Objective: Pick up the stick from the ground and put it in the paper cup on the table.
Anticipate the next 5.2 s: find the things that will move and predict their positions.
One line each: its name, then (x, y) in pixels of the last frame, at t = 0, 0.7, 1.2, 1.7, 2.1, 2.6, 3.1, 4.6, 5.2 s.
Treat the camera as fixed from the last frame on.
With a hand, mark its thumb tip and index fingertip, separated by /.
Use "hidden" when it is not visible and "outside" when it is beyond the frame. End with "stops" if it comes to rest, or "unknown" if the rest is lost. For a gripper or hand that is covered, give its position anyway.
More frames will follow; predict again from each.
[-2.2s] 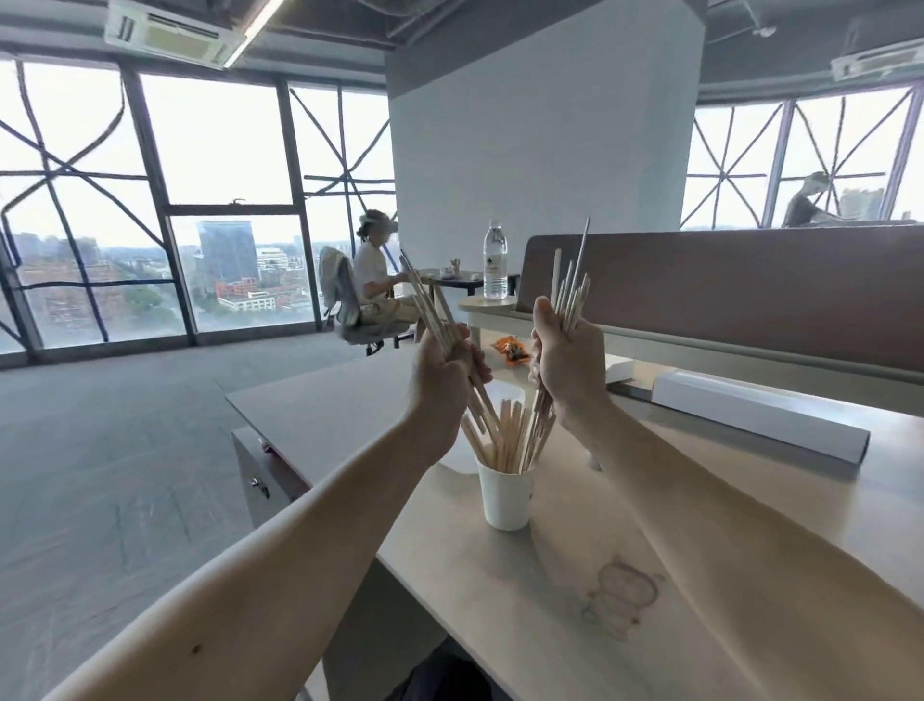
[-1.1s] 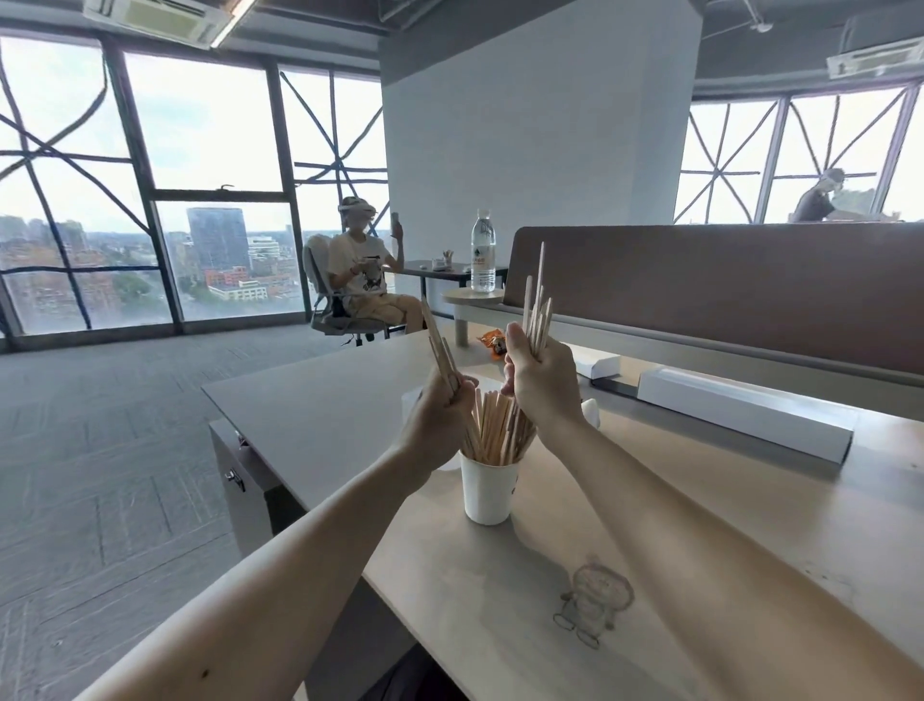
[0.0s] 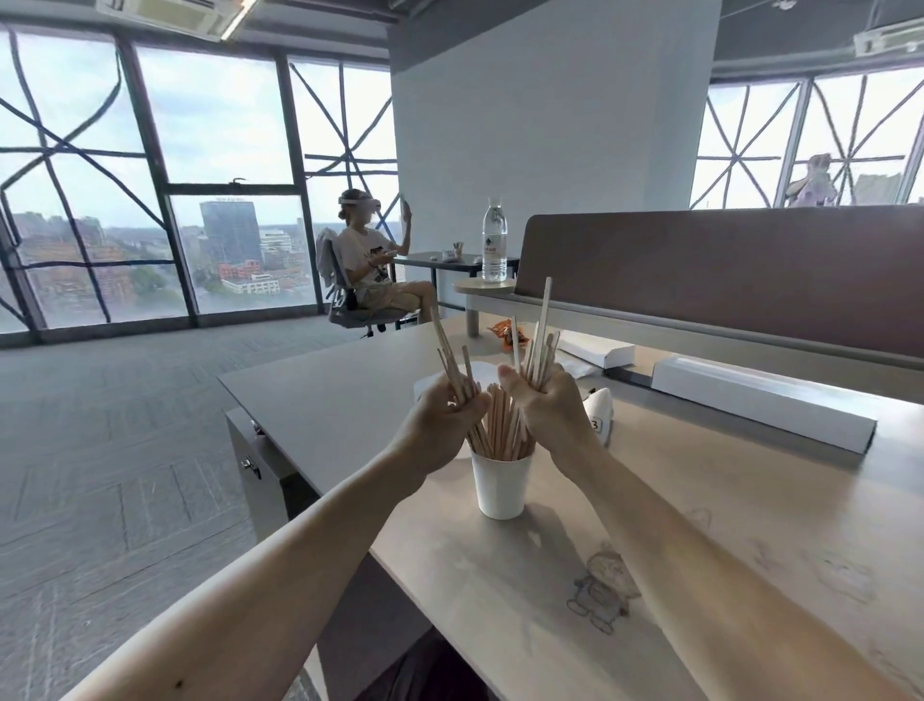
bundle of wooden sticks: (465, 397) (481, 421) hidden hidden hidden hidden hidden hidden hidden
bundle of wooden sticks: (531, 387) (519, 421) hidden hidden hidden hidden hidden hidden hidden
single wooden stick: hidden (571, 500) (571, 500) (600, 561) (597, 552) (580, 422) (525, 387) hidden hidden
left hand: (484, 395)/(478, 400) (471, 370)/(467, 339) (477, 400)/(480, 375) (483, 409)/(483, 377) (482, 415)/(481, 378) (484, 420)/(484, 382) (480, 406)/(482, 379) outside outside
right hand: (502, 364)/(511, 393) (527, 353)/(521, 356) (561, 367)/(559, 385) (550, 542)/(567, 538) (572, 532)/(585, 540) (558, 374)/(544, 348) (531, 340)/(536, 324) outside outside

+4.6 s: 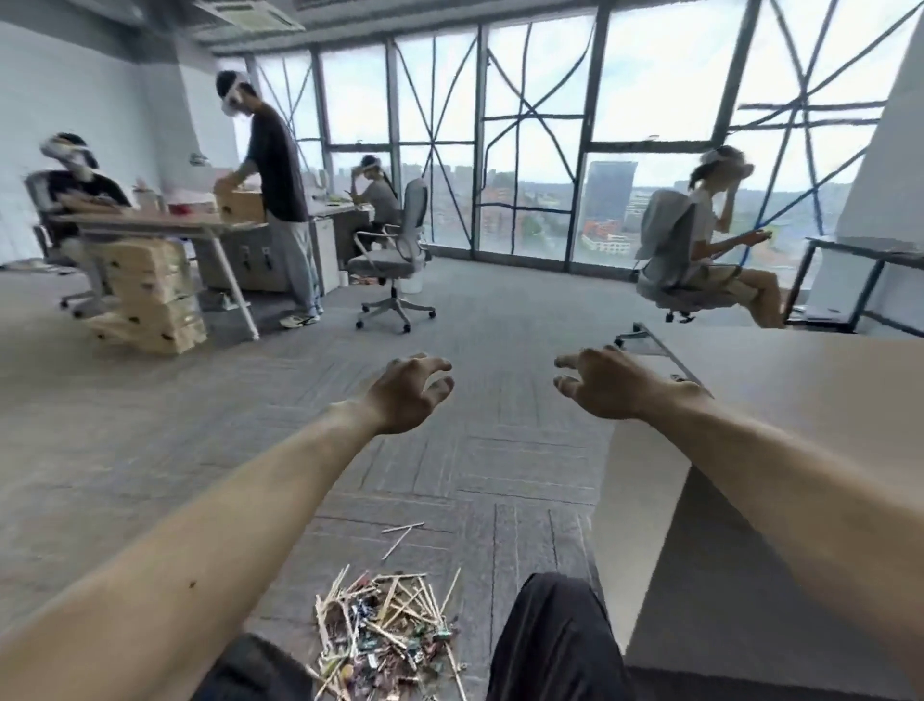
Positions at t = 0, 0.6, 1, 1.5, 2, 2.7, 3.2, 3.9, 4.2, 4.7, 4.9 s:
left hand: (450, 379)/(447, 366) (270, 525)/(266, 514) (293, 577)/(293, 569) (314, 598)/(316, 596) (327, 667)/(328, 665) (337, 675)/(330, 667) (329, 698)/(338, 681) (329, 694)/(323, 687) (336, 680)/(326, 680) (335, 688)/(328, 686) (331, 699)/(325, 692)
right hand: (555, 377)/(556, 359) (395, 495)/(399, 489) (401, 554)/(406, 556) (407, 617)/(409, 618) outside outside outside outside outside outside outside

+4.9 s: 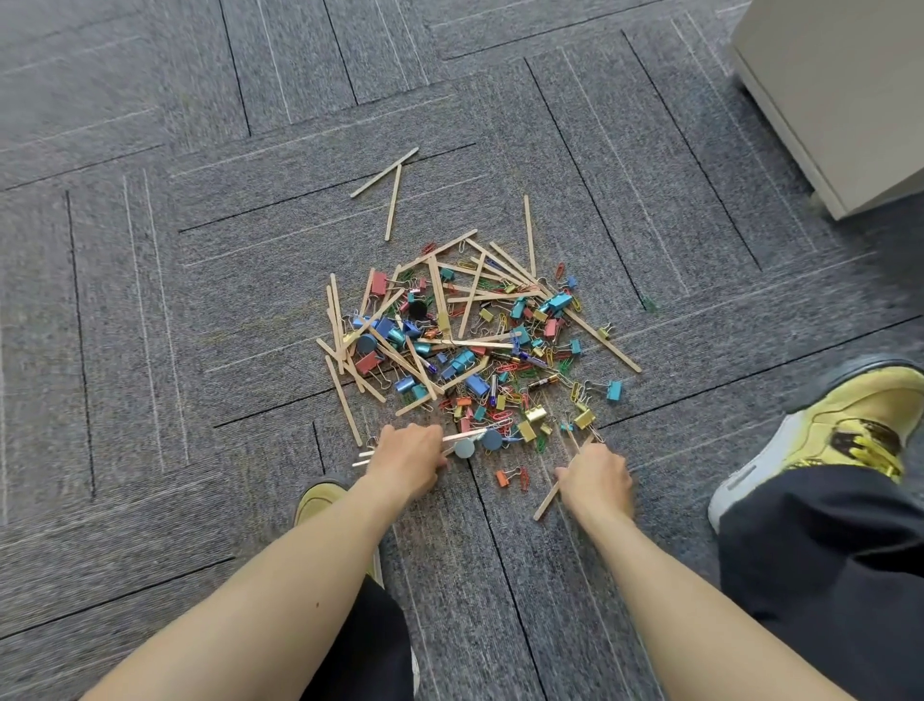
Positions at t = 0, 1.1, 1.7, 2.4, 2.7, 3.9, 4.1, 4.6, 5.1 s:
bundle of wooden sticks: (420, 445) (318, 383) (325, 385) (302, 327) (347, 305) (300, 303) (311, 311) (293, 322) (300, 341)
bundle of wooden sticks: (580, 460) (470, 349) (412, 353) (415, 323) (438, 276) (445, 229) (444, 227) (438, 224) (448, 240)
left hand: (449, 452)/(434, 450) (340, 380)/(328, 395) (337, 384)/(336, 395) (299, 309)/(307, 319) (371, 291)/(357, 287) (303, 300)/(304, 299) (334, 306)/(320, 315) (293, 312)/(295, 324) (298, 329)/(300, 344)
right hand: (565, 467)/(580, 476) (452, 363)/(458, 374) (407, 351)/(419, 359) (409, 323)/(422, 334) (419, 280)/(443, 304) (434, 235)/(440, 236) (435, 238)/(442, 239) (441, 224)/(437, 229) (442, 242)/(448, 254)

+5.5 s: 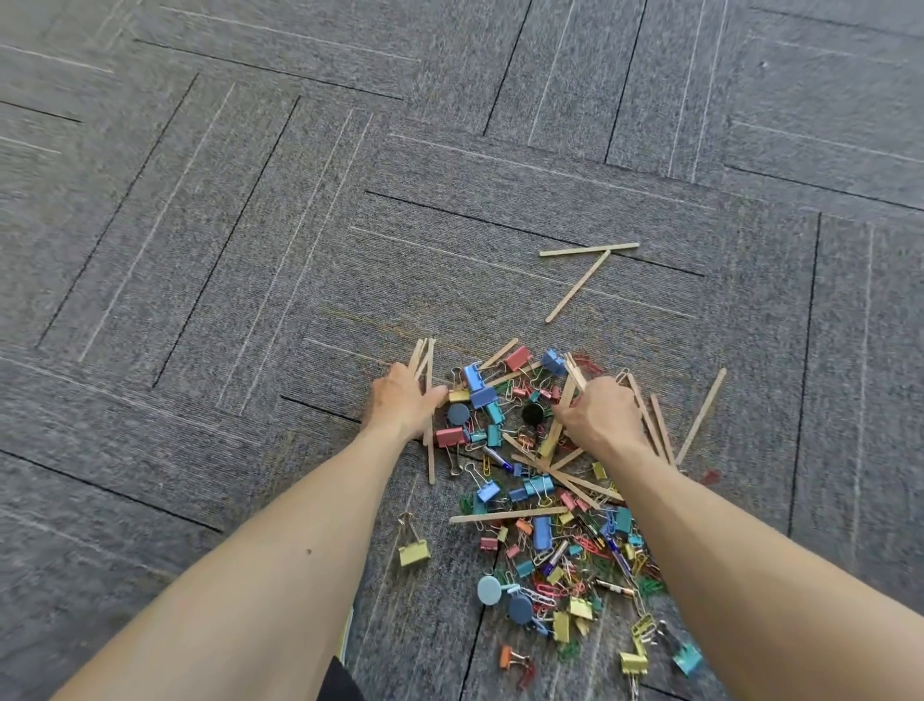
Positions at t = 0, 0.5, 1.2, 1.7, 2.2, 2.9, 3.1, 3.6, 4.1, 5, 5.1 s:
bundle of wooden sticks: (409, 383) (416, 395) (478, 374) (538, 402) (554, 400) (643, 419) (661, 428) (610, 371) (611, 393) (646, 428) (643, 431)
bundle of wooden sticks: (592, 397) (592, 401) (622, 403) (710, 412) (735, 424) (743, 428) (747, 426) (772, 435) (716, 413) (786, 479) (789, 487)
left hand: (437, 385)/(411, 388) (422, 396)/(414, 408) (487, 368)/(484, 373) (570, 407)/(539, 417) (564, 393)/(555, 408) (684, 400)/(670, 424) (712, 413)/(694, 443) (628, 358)/(624, 369) (635, 417)/(625, 398) (670, 434)/(656, 439) (664, 433)/(654, 439)
right hand: (558, 403)/(578, 422) (560, 412)/(576, 428) (599, 408)/(600, 418) (694, 398)/(679, 398) (735, 405)/(715, 396) (736, 398)/(731, 395) (738, 389)/(735, 395) (791, 350)/(741, 401) (691, 413)/(708, 428) (757, 464)/(760, 459) (760, 468)/(761, 462)

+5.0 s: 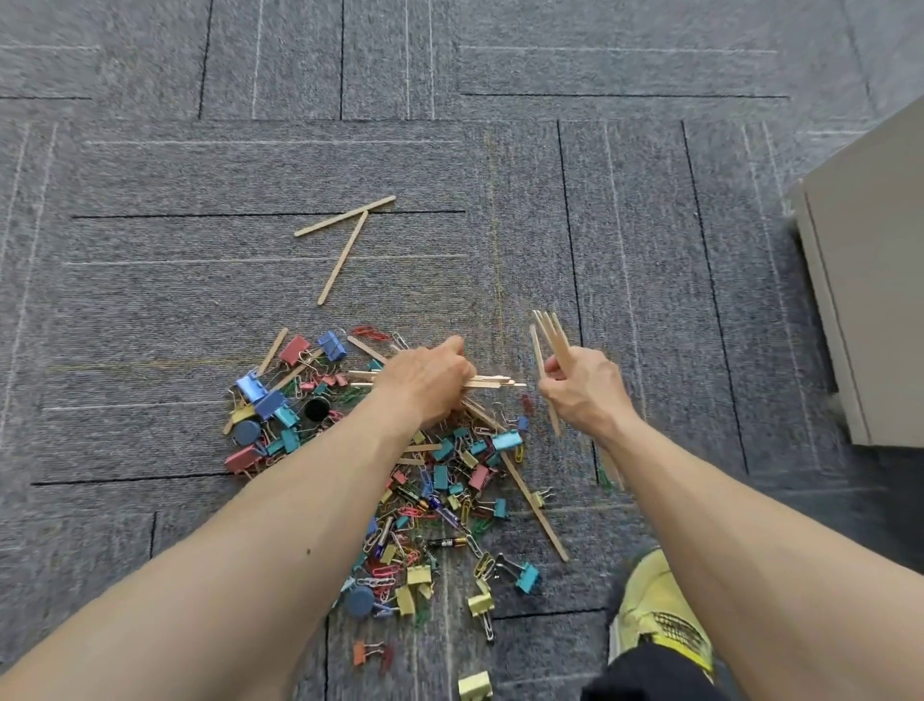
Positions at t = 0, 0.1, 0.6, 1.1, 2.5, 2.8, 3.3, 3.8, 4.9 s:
bundle of wooden sticks: (440, 380) (439, 383) (435, 358) (401, 366) (441, 321) (440, 229) hidden hidden hidden
bundle of wooden sticks: (572, 383) (573, 390) (580, 455) (577, 515) (601, 466) (668, 403) hidden hidden hidden
left hand: (464, 377)/(453, 386) (459, 379)/(452, 387) (440, 367)/(438, 384) (402, 374)/(401, 391) (464, 368)/(455, 367) (514, 244)/(479, 279) unknown
right hand: (545, 378)/(550, 372) (544, 382)/(549, 375) (573, 445)/(566, 465) (544, 519)/(568, 522) (575, 422)/(561, 444) (607, 309)/(586, 357) unknown

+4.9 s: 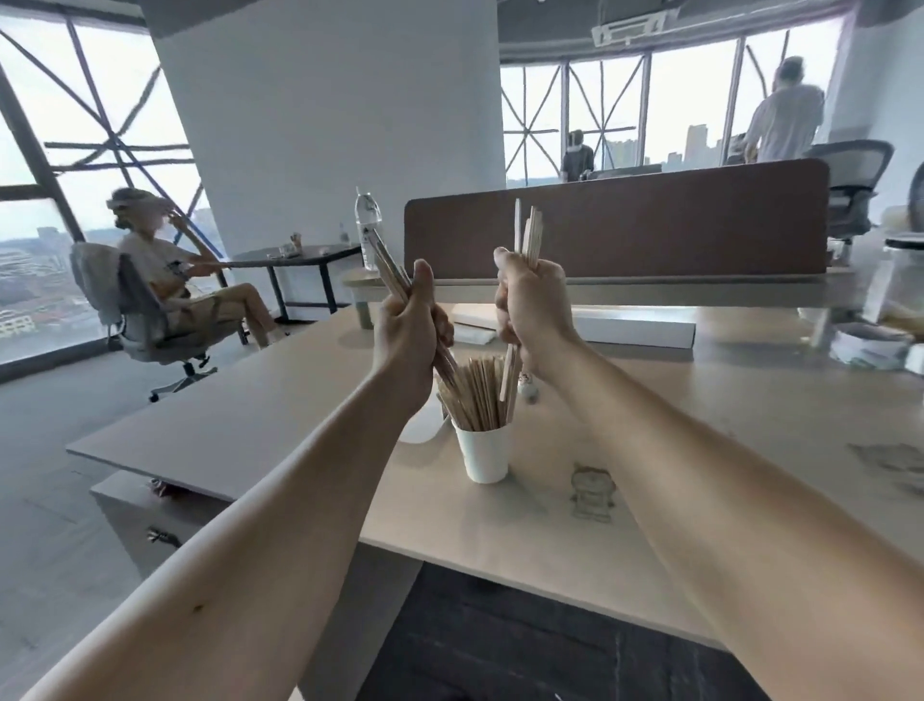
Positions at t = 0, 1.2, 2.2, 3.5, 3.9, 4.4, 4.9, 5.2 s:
bundle of wooden sticks: (414, 311) (447, 354) (448, 375) (464, 399) (462, 393) hidden hidden hidden
bundle of wooden sticks: (521, 304) (504, 333) (499, 361) (487, 398) (489, 391) hidden hidden hidden
left hand: (427, 266)/(434, 310) (459, 313)/(471, 346) (475, 348)/(457, 335) (461, 361)/(476, 372) (438, 350)/(447, 357) (229, 409)/(242, 408) outside outside
right hand: (500, 255)/(511, 285) (486, 290)/(485, 332) (475, 335)/(472, 366) (480, 360)/(470, 351) (488, 349)/(483, 340) (297, 373)/(302, 376) outside outside

